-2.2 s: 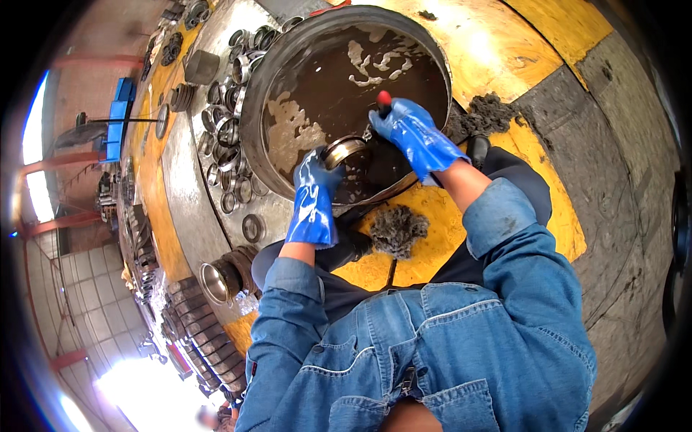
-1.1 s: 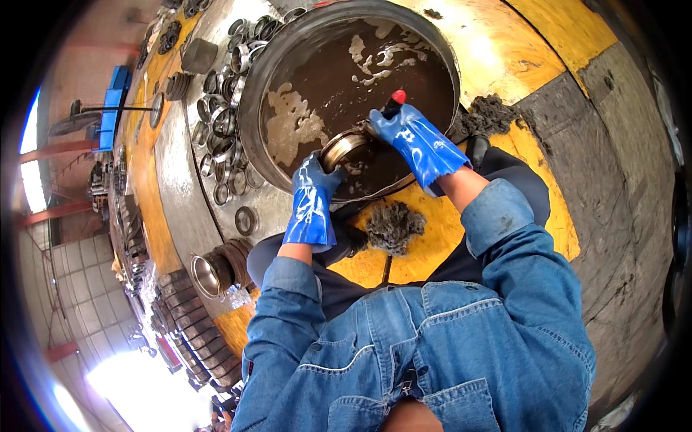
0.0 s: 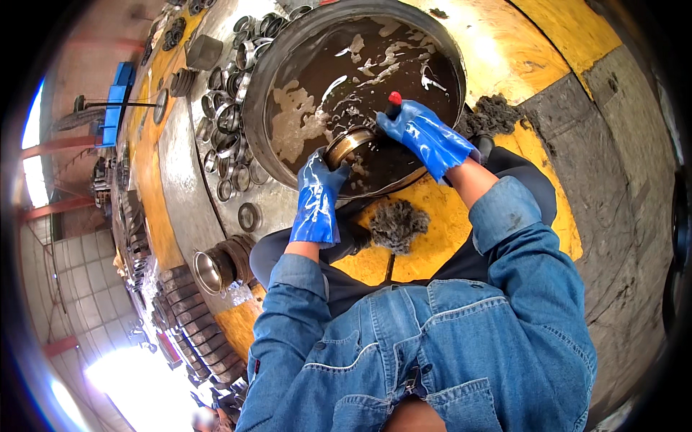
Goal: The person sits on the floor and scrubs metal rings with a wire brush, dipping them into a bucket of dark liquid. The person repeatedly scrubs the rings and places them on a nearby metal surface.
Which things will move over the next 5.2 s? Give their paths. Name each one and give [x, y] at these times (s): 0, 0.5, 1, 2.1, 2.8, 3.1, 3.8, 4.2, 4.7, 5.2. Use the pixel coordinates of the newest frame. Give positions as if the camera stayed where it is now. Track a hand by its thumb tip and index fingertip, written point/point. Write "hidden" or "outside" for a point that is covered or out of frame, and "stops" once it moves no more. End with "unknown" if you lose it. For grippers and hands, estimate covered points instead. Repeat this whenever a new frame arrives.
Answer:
brush with red-tipped black handle: [390, 111] [353, 123] [390, 109] [365, 136] [364, 146] [373, 136] [385, 110] [382, 124] [382, 88] [368, 91]
shiny metal bearing ring: [350, 146] [346, 153] [347, 151] [343, 148] [344, 147] [346, 147] [361, 147] [356, 164] stops
left hand: [346, 165]/[329, 152] [343, 164]/[336, 153] [345, 160]/[331, 148] [335, 147]/[329, 146] [337, 149]/[330, 148] [336, 148]/[328, 146] [341, 158]/[329, 144] [334, 151]/[345, 140] [297, 103]/[319, 107] [316, 88]/[344, 101]
right hand: [376, 116]/[387, 117] [330, 134]/[342, 137] [376, 108]/[386, 122] [351, 145]/[365, 157] [361, 148]/[370, 140] [358, 140]/[364, 158] [373, 116]/[384, 116] [380, 131]/[388, 129] [358, 90]/[363, 103] [352, 89]/[353, 99]

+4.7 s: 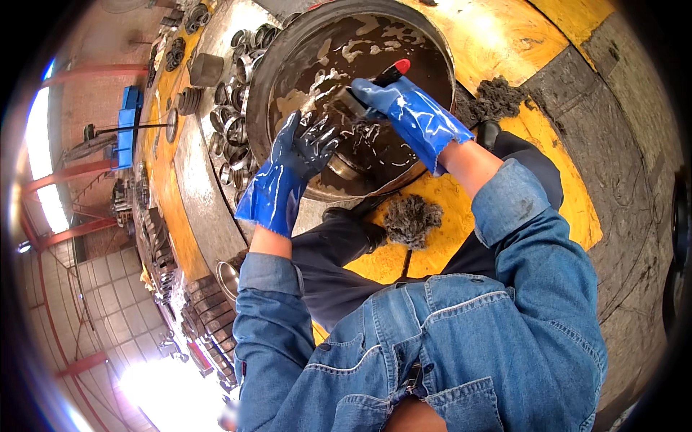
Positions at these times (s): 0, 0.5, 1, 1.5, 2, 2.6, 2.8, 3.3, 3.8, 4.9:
brush with red-tipped black handle: [371, 86] [359, 92] [388, 98] [383, 105] [346, 116] [341, 122] [373, 109] [351, 157] [367, 131] [345, 146]
shiny metal bearing ring: [346, 167] [346, 167] [346, 167] [346, 167] [343, 159] [340, 160] [345, 155] [341, 150] stops
left hand: [293, 112]/[316, 113] [310, 95]/[340, 104] [303, 95]/[330, 102] [324, 120]/[318, 124] [342, 163]/[339, 156] [343, 166]/[338, 156] [342, 164]/[337, 154] [323, 147]/[335, 151] [329, 146]/[334, 148] [341, 144]/[326, 151]
right hand: [346, 92]/[355, 104] [342, 92]/[346, 101] [372, 102]/[384, 108] [375, 103]/[382, 104] [335, 123]/[339, 129] [328, 127]/[341, 134] [356, 111]/[370, 119] [339, 167]/[336, 162] [352, 129]/[354, 149] [356, 156]/[358, 148]

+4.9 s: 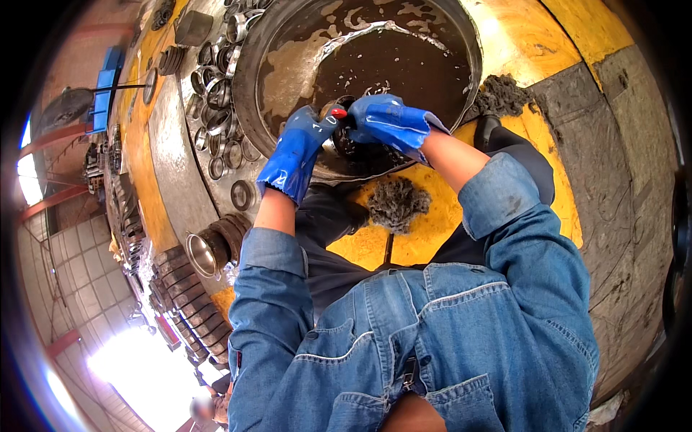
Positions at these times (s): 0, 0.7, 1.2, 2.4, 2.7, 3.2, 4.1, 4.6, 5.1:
brush with red-tipped black handle: [344, 120] [358, 115] [373, 110] [375, 110] [370, 112] [371, 111] [375, 112] [356, 111] [337, 128]
right hand: [356, 132]/[358, 124] [350, 127]/[357, 133] [355, 110]/[351, 125] [357, 118]/[360, 133] [359, 121]/[362, 136] [358, 119]/[358, 135] [359, 123]/[360, 135] [355, 137]/[357, 139] [343, 139]/[356, 133]

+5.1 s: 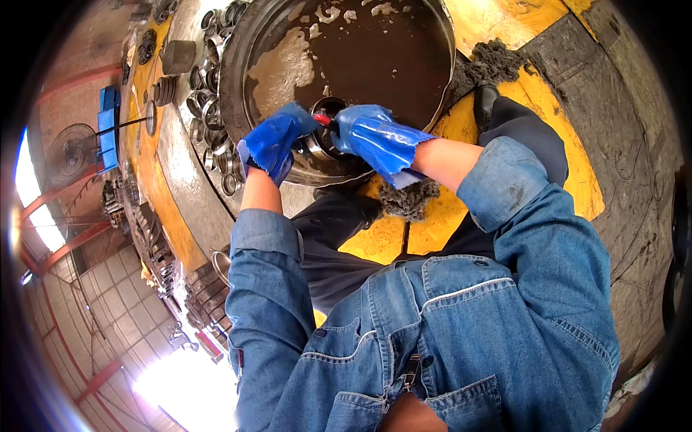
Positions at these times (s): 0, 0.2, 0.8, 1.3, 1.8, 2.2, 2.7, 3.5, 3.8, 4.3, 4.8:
brush with red-tipped black handle: [332, 125] [358, 103] [343, 122] [367, 94] [356, 108] [381, 131] [376, 123] [393, 126] [393, 127] [376, 99] [369, 132]
shiny metal bearing ring: [329, 125] [334, 117] [324, 123] [340, 119] [339, 119] [347, 105] [346, 106] [348, 105] [345, 105] [346, 108] [342, 114]
left hand: [321, 113]/[310, 118] [333, 117]/[310, 122] [315, 120]/[297, 130] [335, 117]/[320, 113] [326, 112]/[317, 108] [329, 109]/[321, 104] [339, 107]/[332, 102] [337, 106]/[332, 104] [337, 106]/[332, 102] [336, 107]/[326, 102] [331, 113]/[325, 108]
right hand: [339, 135]/[352, 127] [351, 120]/[353, 129] [340, 123]/[330, 110] [355, 105]/[364, 121] [343, 108]/[343, 123] [362, 127]/[362, 121] [366, 124]/[371, 115] [373, 119]/[377, 111] [365, 120]/[360, 113] [352, 94]/[353, 100] [360, 127]/[360, 123]

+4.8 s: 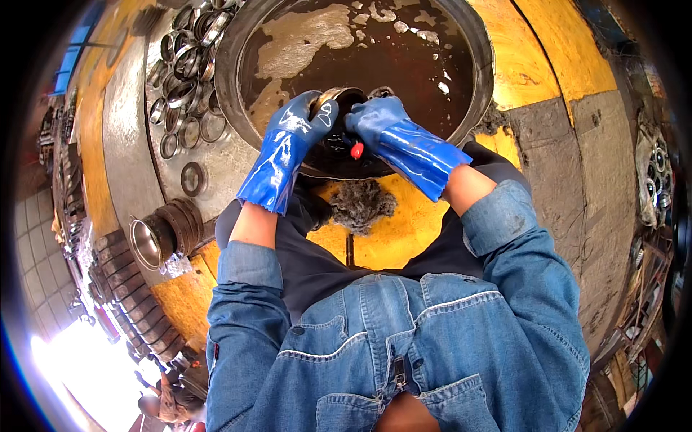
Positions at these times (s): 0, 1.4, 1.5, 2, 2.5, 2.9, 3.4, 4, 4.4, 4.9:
brush with red-tipped black handle: [357, 138] [342, 132] [358, 113] [336, 142] [368, 102] [341, 123] [338, 134] [340, 118] [360, 105] [332, 138]
shiny metal bearing ring: [341, 111] [330, 114] [329, 110] [318, 118] [325, 112] [328, 116] [322, 117] [329, 114] [329, 110] [321, 117]
left hand: [333, 106]/[321, 99] [333, 101]/[311, 93] [328, 107]/[305, 100] [335, 98]/[313, 93] [329, 105]/[306, 101] [334, 95]/[311, 92] [331, 97]/[304, 98] [328, 105]/[299, 104] [332, 111]/[306, 111] [327, 98]/[307, 93]
right hand: [351, 130]/[350, 125] [334, 138]/[343, 136] [344, 125]/[344, 132] [346, 145]/[345, 138] [350, 117]/[352, 131] [336, 132]/[342, 131] [342, 137]/[345, 133] [341, 134]/[343, 130] [346, 126]/[344, 129] [340, 142]/[343, 136]

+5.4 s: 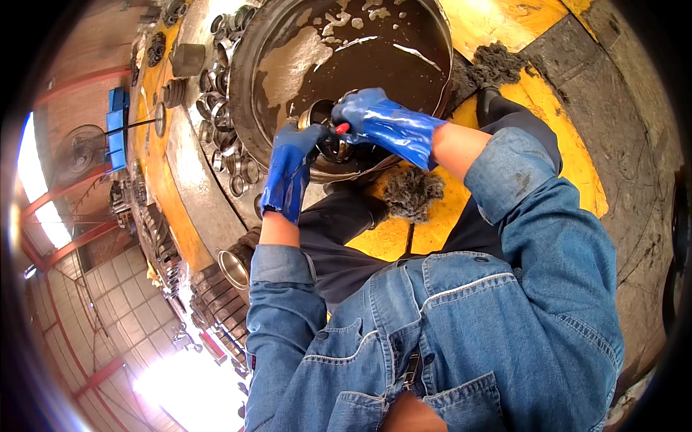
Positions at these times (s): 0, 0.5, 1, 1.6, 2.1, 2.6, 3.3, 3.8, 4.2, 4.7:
brush with red-tipped black handle: [338, 130] [342, 96] [352, 96] [361, 94] [381, 83] [374, 94] [367, 98] stops
shiny metal bearing ring: [322, 123] [314, 112] [335, 128] [343, 118] [347, 117] [342, 119] [339, 125] stops
left hand: [321, 127]/[316, 131] [328, 128]/[312, 128] [350, 149]/[324, 141] [357, 142]/[336, 132] [370, 134]/[354, 125] [363, 138]/[346, 130] [363, 144]/[336, 134] stops
right hand: [340, 132]/[340, 124] [331, 109]/[347, 113] [370, 112]/[373, 110] [353, 112]/[366, 100] [370, 99]/[365, 88] [361, 106]/[359, 95] [354, 111]/[362, 99] stops

